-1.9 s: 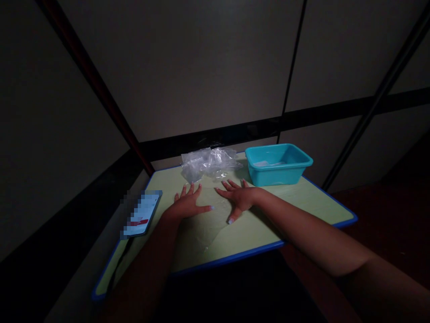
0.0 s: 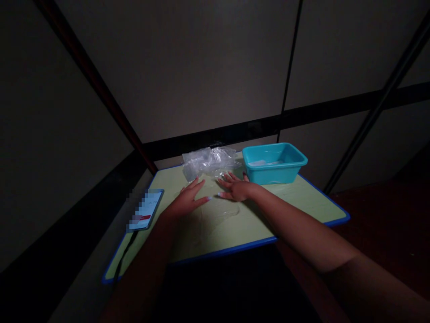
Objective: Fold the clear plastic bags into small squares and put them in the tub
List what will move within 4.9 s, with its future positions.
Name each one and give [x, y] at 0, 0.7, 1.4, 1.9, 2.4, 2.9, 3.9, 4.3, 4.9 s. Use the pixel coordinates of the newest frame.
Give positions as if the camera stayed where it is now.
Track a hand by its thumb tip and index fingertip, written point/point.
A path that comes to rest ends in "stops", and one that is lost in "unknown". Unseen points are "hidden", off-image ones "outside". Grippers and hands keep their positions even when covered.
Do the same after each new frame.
left hand: [209, 198]/[205, 181] [185, 265]/[192, 247] [189, 268]/[197, 249] [188, 263]/[196, 245] [196, 265]/[201, 243] [188, 241]/[195, 231] [193, 216]/[194, 208] [198, 221]/[195, 205] [206, 235]/[210, 219]

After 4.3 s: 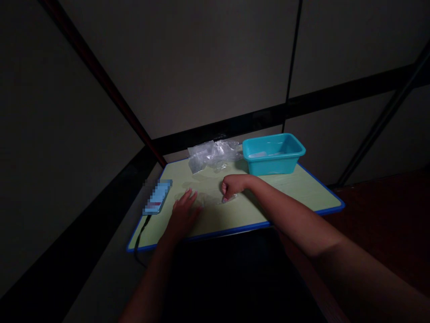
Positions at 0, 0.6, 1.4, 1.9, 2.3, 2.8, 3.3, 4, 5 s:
left hand: [200, 208]/[199, 194] [207, 219]/[211, 206] [198, 203]/[201, 192] [199, 205]/[203, 190] [201, 205]/[206, 195] [204, 206]/[206, 194] [203, 205]/[206, 194] [202, 206]/[206, 195] [221, 209]/[221, 195]
right hand: [225, 204]/[228, 199] [232, 208]/[239, 194] [213, 188]/[212, 188] [205, 213]/[200, 198] [202, 215]/[206, 198] [221, 212]/[233, 195] [207, 218]/[209, 199] [216, 214]/[221, 198] [221, 214]/[229, 195]

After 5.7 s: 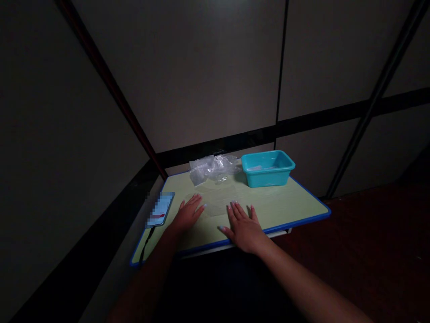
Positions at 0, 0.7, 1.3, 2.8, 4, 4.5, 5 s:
left hand: [203, 207]/[203, 199] [198, 187]/[194, 187] [199, 187]/[197, 187] [197, 195]/[200, 197] [201, 198]/[200, 200] [198, 201]/[197, 202] [196, 188]/[196, 190]
right hand: [222, 226]/[228, 206] [219, 186]/[219, 188] [222, 185]/[222, 185] [223, 185]/[223, 185] [223, 186]/[223, 185] [224, 186]/[223, 185] [218, 196]/[213, 188]

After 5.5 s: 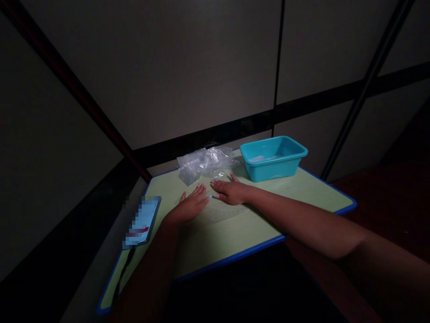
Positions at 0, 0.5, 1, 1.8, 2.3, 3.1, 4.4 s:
left hand: [208, 198]/[208, 189] [216, 205]/[207, 189] [217, 208]/[207, 189] [214, 194]/[207, 184] [213, 195]/[204, 185] [213, 196]/[205, 184] [209, 200]/[202, 188]

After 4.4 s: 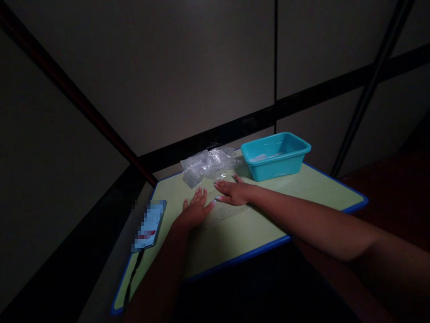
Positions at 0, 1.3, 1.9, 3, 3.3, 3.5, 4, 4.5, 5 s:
left hand: [212, 202]/[206, 189] [184, 195]/[184, 197] [195, 198]/[183, 189] [203, 198]/[199, 202] [207, 203]/[199, 207] [208, 206]/[198, 209] [208, 205]/[197, 205] [206, 200]/[196, 201] [217, 211]/[217, 215]
right hand: [217, 199]/[213, 187] [222, 195]/[219, 181] [224, 194]/[220, 180] unknown

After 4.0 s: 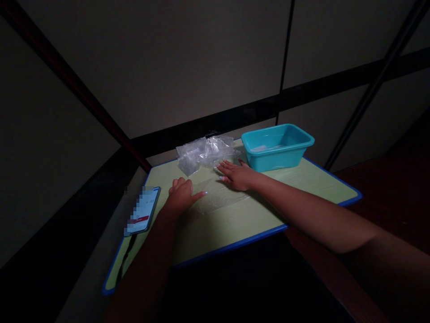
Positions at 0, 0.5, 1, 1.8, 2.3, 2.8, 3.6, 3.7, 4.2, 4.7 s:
left hand: [204, 194]/[192, 193] [202, 189]/[191, 189] [214, 199]/[212, 203] [208, 210]/[211, 208] [207, 204]/[215, 201] [212, 205]/[210, 207] [212, 200]/[212, 205] [212, 200]/[212, 204] [214, 197]/[214, 198] [211, 197]/[214, 197]
right hand: [221, 179]/[215, 168] [221, 180]/[215, 168] [221, 179]/[216, 168] [219, 180]/[215, 168] [218, 181]/[215, 169] [218, 180]/[215, 167] [216, 181]/[214, 174] [217, 188]/[215, 183] [225, 196]/[223, 198] [224, 192]/[222, 194]

